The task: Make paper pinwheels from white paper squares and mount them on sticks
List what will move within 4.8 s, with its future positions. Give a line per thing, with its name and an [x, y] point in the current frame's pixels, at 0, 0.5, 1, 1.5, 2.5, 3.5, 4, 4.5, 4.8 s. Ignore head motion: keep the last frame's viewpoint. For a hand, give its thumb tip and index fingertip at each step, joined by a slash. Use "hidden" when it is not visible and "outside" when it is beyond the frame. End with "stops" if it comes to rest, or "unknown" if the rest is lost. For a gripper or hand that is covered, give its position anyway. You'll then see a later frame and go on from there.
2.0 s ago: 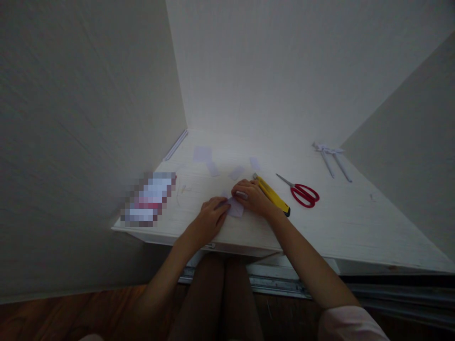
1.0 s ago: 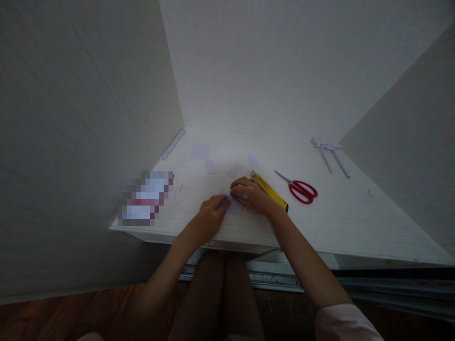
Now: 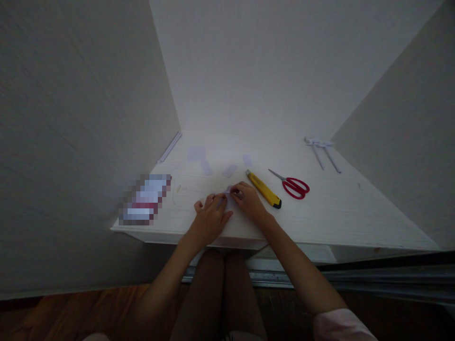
right hand: [232, 193]/[229, 194] [230, 199]/[227, 198] [230, 199]/[224, 199] [229, 200]/[224, 199] [230, 196]/[228, 198] [232, 191]/[229, 194] [236, 191]/[237, 187] [234, 193]/[237, 188] [234, 192]/[235, 183]

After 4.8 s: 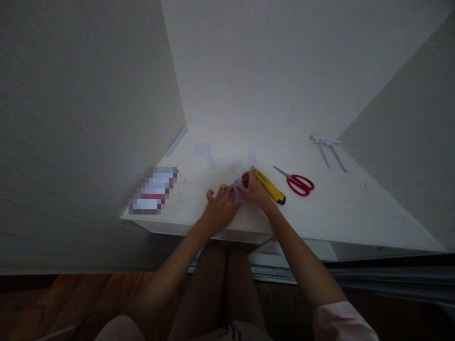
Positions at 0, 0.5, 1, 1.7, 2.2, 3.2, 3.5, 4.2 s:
right hand: [239, 187]/[240, 178] [238, 188]/[233, 188] [236, 192]/[231, 192] [237, 194]/[232, 192] [240, 190]/[233, 191] [246, 191]/[249, 187] [245, 192]/[247, 189] [249, 192]/[248, 187]

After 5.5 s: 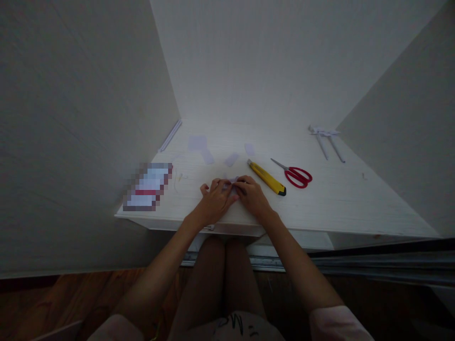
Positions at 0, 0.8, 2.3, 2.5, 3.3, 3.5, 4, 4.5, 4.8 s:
yellow utility knife: [267, 178] [267, 178] [266, 177] [268, 174] [279, 154] [275, 161] [266, 176] [266, 180] [267, 185]
left hand: [236, 196]/[235, 186] [231, 186]/[232, 187] [231, 194]/[234, 188] [234, 198]/[235, 189] [231, 196]/[236, 187] [230, 198]/[237, 187] [231, 203]/[237, 188] stops
right hand: [236, 188]/[230, 186] [236, 188]/[230, 187] [256, 172]/[252, 168] unknown

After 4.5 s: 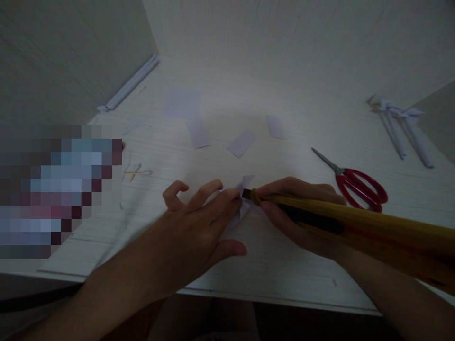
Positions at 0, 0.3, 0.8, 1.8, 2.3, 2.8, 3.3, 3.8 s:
yellow utility knife: [348, 226] [339, 234] [322, 239] [319, 242] [333, 212] [349, 178] [312, 155] [307, 154]
left hand: [231, 237]/[245, 206] [234, 237]/[244, 209] [237, 232]/[248, 205] [238, 230]/[248, 208] [236, 233]/[246, 215] [233, 236]/[243, 212] [231, 236]/[242, 215] [231, 233]/[241, 217]
right hand: [264, 203]/[260, 200] [264, 207]/[259, 199] [263, 212]/[258, 208] [263, 219]/[257, 211] unknown

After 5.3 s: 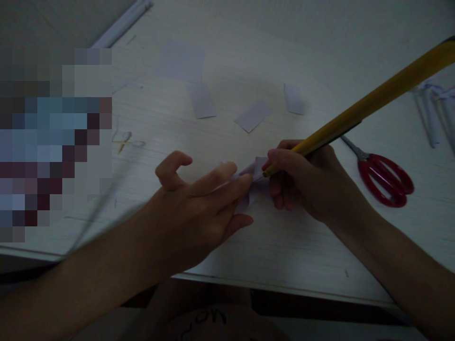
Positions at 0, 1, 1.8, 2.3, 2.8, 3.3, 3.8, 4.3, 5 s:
yellow utility knife: [355, 114] [354, 120] [356, 114] [374, 127] [362, 201] [356, 208] [353, 213] [347, 237] [359, 193]
right hand: [265, 150]/[270, 171] [264, 152]/[271, 171] [266, 150]/[271, 172] [311, 128]/[301, 170] [286, 180]/[291, 173] [275, 183]/[278, 181] [273, 184]/[276, 183] [270, 194]/[269, 191] [282, 174]/[290, 173]

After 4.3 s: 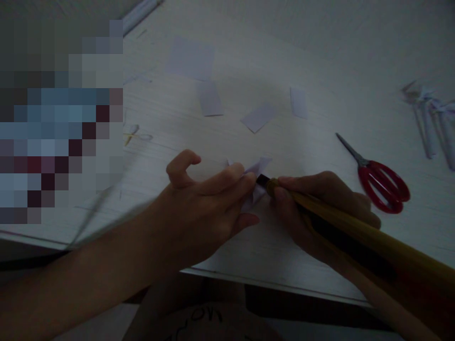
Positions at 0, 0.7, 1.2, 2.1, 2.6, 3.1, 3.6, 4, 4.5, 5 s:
yellow utility knife: [348, 238] [361, 197] [361, 189] [362, 179] [363, 181] [359, 207] [357, 207] [352, 224] [357, 178] [355, 202]
right hand: [274, 194]/[274, 191] [287, 176]/[294, 175] [286, 170]/[294, 173] [290, 167]/[295, 170] [290, 167]/[296, 171] [281, 182]/[292, 185] [279, 184]/[287, 186] [277, 191]/[287, 196] [288, 168]/[298, 170] [281, 182]/[293, 184]

